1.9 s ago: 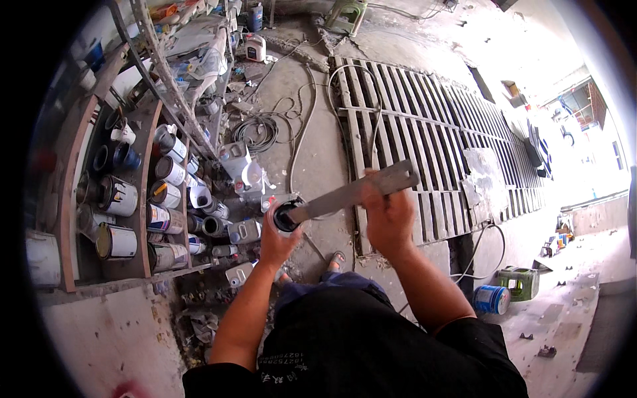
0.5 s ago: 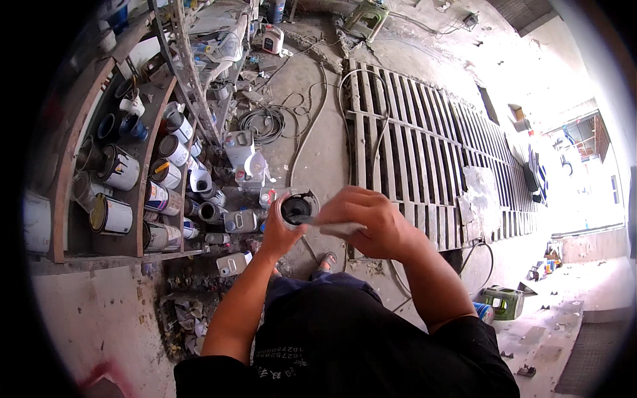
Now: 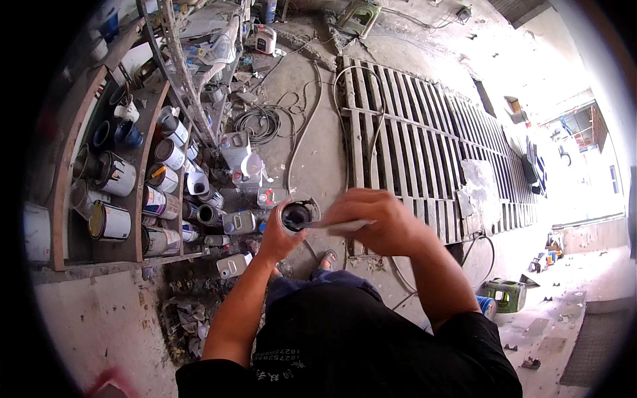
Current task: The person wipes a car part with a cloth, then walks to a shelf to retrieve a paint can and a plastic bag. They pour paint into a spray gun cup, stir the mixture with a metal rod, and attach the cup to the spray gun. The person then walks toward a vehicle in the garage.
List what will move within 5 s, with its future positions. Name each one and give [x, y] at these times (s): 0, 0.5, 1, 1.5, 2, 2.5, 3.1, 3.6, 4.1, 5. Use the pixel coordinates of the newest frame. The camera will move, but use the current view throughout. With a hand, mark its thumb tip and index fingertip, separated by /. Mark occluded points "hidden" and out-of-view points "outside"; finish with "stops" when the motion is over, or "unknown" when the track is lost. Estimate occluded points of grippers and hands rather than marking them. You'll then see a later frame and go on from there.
flat metal stirring stick: [336, 225] [349, 203] [349, 197] [339, 207] [323, 237] [339, 230] [352, 198] [352, 192] [350, 193] [374, 184]
right hand: [336, 230]/[327, 222] [350, 213]/[342, 202] [355, 202]/[349, 199] [333, 213]/[327, 207] [328, 236]/[314, 232] [349, 233]/[338, 228] [362, 195]/[362, 190] [358, 193]/[360, 188] [358, 192]/[360, 186] [403, 177]/[401, 173]

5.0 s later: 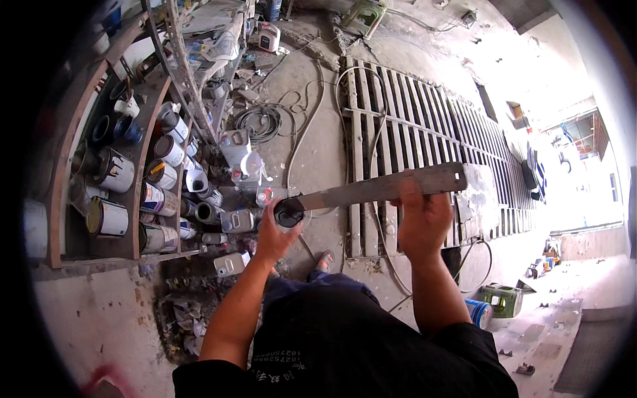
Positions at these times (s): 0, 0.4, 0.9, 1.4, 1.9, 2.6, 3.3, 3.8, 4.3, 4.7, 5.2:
clear plastic mixing cup: [290, 213] [290, 208] [287, 212] [275, 221] [260, 225] [272, 221] [288, 209] [283, 215] [276, 238] [247, 226] [243, 224]
flat metal stirring stick: [376, 190] [385, 181] [366, 185] [339, 204] [345, 207] [350, 199] [366, 189] [346, 209] [315, 232] [321, 222] [316, 232]
left hand: [299, 224]/[280, 198] [300, 220]/[280, 193] [299, 224]/[277, 197] [289, 234]/[269, 206] [272, 238]/[255, 210] [282, 234]/[264, 206] [297, 224]/[279, 195] [291, 229]/[278, 203] [281, 247]/[269, 229] [255, 229]/[239, 225] [253, 224]/[237, 224]
right hand: [406, 184]/[404, 180] [437, 172]/[428, 170] [418, 169]/[411, 172] [391, 188]/[389, 190] [403, 198]/[399, 201] [408, 190]/[404, 193] [416, 183]/[410, 184] [391, 204]/[389, 198] [350, 220]/[349, 217] [350, 220]/[350, 217] [344, 228]/[344, 227]

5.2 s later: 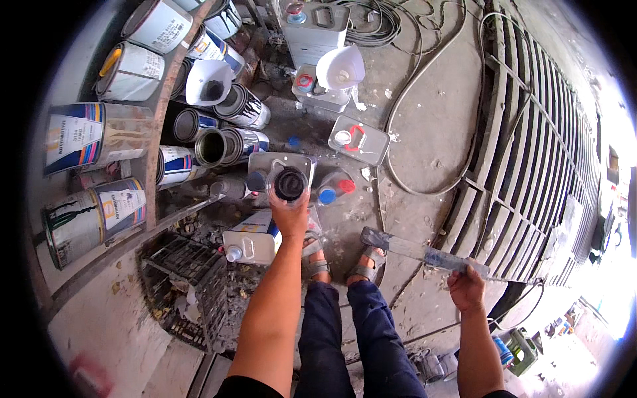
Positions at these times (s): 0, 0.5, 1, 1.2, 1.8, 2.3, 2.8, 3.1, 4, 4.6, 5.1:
flat metal stirring stick: [425, 254] [375, 244] [271, 249] [266, 251] [266, 251] hidden hidden hidden hidden hidden hidden
left hand: [309, 190]/[277, 180] [314, 300]/[302, 288] [342, 376]/[334, 363] [340, 376]/[333, 364] [312, 382]/[316, 369] [347, 365]/[333, 344] [512, 318]/[506, 310] [522, 267]/[519, 257] [571, 252]/[567, 248] [593, 206]/[589, 205] [599, 203]/[594, 196]
right hand: [472, 266]/[470, 260] [425, 253]/[421, 243] [284, 241]/[286, 242] [282, 239]/[283, 245] [380, 364]/[383, 350] [434, 377]/[425, 374] [442, 389]/[442, 384] [470, 372]/[469, 368] [542, 325]/[538, 328] [569, 289]/[568, 286] [582, 257]/[579, 257]

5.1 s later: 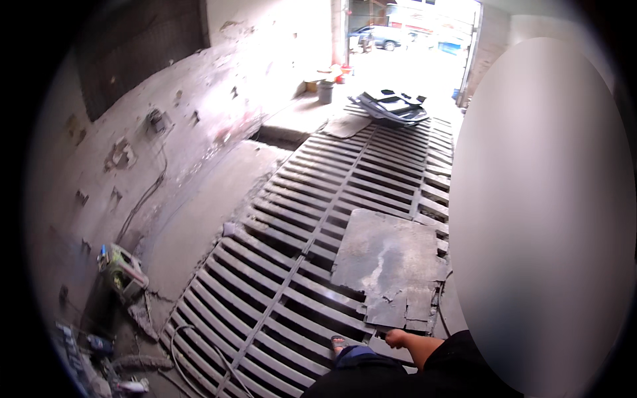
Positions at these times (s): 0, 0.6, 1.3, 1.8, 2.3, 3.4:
right hand: [387, 343]/[388, 345] [354, 318]/[353, 319] [279, 325]/[278, 326] [193, 313]/[194, 314] [184, 336]/[184, 335] [158, 381]/[161, 379]

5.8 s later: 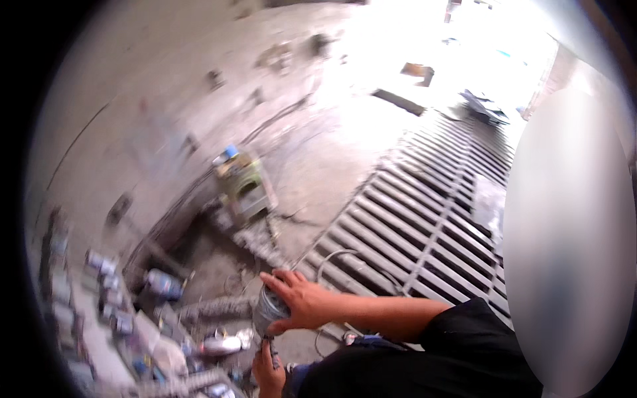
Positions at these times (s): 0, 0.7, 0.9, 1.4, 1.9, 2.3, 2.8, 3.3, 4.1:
spray gun with gray cup: [269, 320] [318, 289] [336, 295] [369, 304] [375, 307] [357, 291] [330, 283] [314, 287] [300, 257]
round gray spray cup lid: [278, 296] [339, 275] [358, 284] [391, 294] [394, 292] [378, 272] [396, 243] [370, 304] [323, 327]
left hand: [276, 356]/[263, 343] [322, 317]/[310, 274] [340, 320]/[331, 276] [370, 327]/[366, 287] [369, 329]/[376, 284] [365, 315]/[353, 268] [332, 317]/[333, 268] [315, 311]/[314, 271] [316, 293]/[311, 268]
right hand: [277, 327]/[266, 275] [320, 292]/[343, 256] [338, 295]/[365, 266] [375, 298]/[394, 278] [384, 321]/[368, 295] [359, 297]/[369, 256] [392, 281]/[380, 226] [384, 287]/[370, 285] [328, 309]/[310, 303]

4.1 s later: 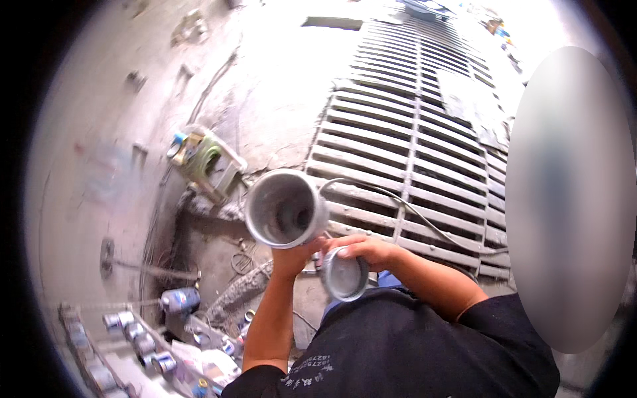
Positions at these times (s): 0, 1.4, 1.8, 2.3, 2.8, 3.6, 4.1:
spray gun with gray cup: [287, 211] [528, 324] [529, 328] [491, 360] [443, 379] [449, 351] [465, 343]
round gray spray cup lid: [344, 274] [479, 322] outside outside hidden hidden hidden
left hand: [321, 241]/[304, 217] [461, 281]/[463, 281] [473, 336]/[471, 333] [454, 363]/[454, 362] [441, 358]/[443, 351] [445, 325]/[442, 317] [446, 324]/[444, 318]
right hand: [341, 254]/[320, 254] [497, 336]/[493, 329] outside outside outside [464, 387]/[464, 383] [488, 395]/[512, 390]

